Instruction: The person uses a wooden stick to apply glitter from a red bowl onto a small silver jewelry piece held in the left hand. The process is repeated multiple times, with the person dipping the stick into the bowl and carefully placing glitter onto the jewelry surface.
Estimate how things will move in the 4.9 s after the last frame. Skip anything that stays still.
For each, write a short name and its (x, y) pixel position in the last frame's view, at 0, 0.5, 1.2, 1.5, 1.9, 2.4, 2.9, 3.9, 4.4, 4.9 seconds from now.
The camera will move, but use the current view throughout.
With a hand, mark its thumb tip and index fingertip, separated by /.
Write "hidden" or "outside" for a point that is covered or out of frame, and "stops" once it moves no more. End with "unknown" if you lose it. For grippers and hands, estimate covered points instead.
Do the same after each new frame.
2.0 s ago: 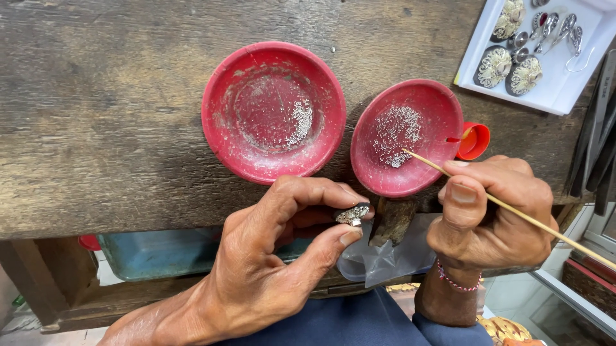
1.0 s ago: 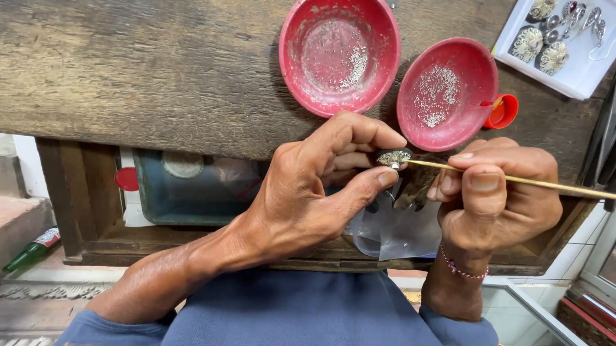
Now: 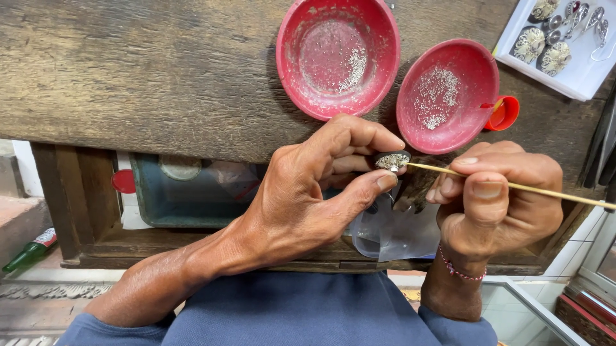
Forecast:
thin wooden stick: (511, 185) (512, 195) (508, 190) (508, 187) (508, 198) (507, 197) (507, 197) (508, 198) (542, 176) (541, 172)
right hand: (490, 171)/(472, 166) (478, 179)/(475, 170) (474, 172)/(466, 167) (479, 170)/(464, 166) (476, 176)/(468, 171) (474, 178)/(464, 172) (472, 178)/(463, 171) (478, 179)/(473, 172) (515, 144)/(498, 145) (502, 135)/(487, 136)

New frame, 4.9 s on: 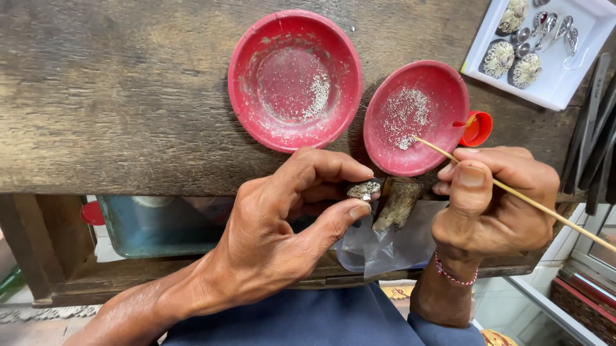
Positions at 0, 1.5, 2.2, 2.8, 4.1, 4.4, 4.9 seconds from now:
thin wooden stick: (516, 194) (485, 216) (487, 225) (484, 223) (486, 225) (485, 227) (508, 220)
right hand: (475, 157)/(462, 154) (462, 206)/(466, 196) (447, 207)/(447, 195) (448, 206)/(448, 196) (439, 206)/(438, 193) (445, 209)/(447, 197) (485, 207)/(481, 189)

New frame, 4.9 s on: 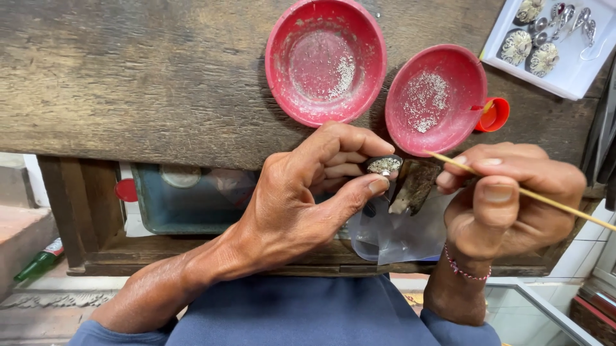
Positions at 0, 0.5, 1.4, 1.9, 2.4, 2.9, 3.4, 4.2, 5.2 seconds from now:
thin wooden stick: (522, 190) (558, 178) (545, 173) (539, 170) (537, 169) (534, 170) (526, 162) (567, 179) (603, 166)
left hand: (382, 185)/(384, 151) (385, 187)/(381, 148) (386, 192)/(386, 152) (387, 195)/(386, 152) (386, 198)/(387, 152) (386, 191)/(393, 153) (386, 193)/(392, 154) (386, 192)/(398, 154) (383, 193)/(386, 153)
right hand: (499, 176)/(495, 165) (536, 154)/(542, 142) (517, 143)/(529, 136) (511, 138)/(516, 131) (507, 136)/(508, 128) (502, 136)/(495, 126) (508, 144)/(501, 131) (519, 142)/(510, 128) (555, 125)/(549, 126)

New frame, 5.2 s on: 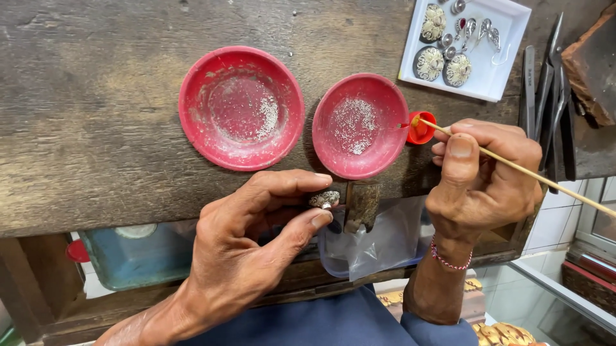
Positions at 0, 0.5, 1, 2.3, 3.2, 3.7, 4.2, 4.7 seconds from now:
thin wooden stick: (518, 167) (496, 156) (436, 234) (435, 233) (429, 232) (430, 231) stops
right hand: (470, 135)/(469, 133) (483, 131)/(468, 135) (401, 217)/(401, 204) (388, 214)/(385, 202) (385, 214)/(382, 202) (386, 215)/(385, 199) (389, 217)/(391, 201) (386, 216)/(384, 198)

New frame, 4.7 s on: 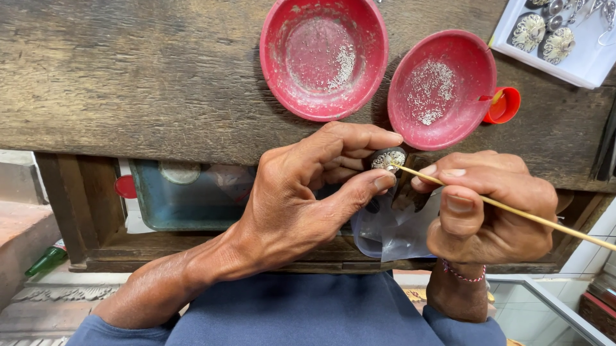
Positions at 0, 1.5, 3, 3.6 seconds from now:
thin wooden stick: (506, 207) (502, 221) (532, 171) (520, 167)
right hand: (461, 188)/(452, 173) (450, 188)/(444, 180) (484, 138)/(475, 136) (475, 137)/(470, 134)

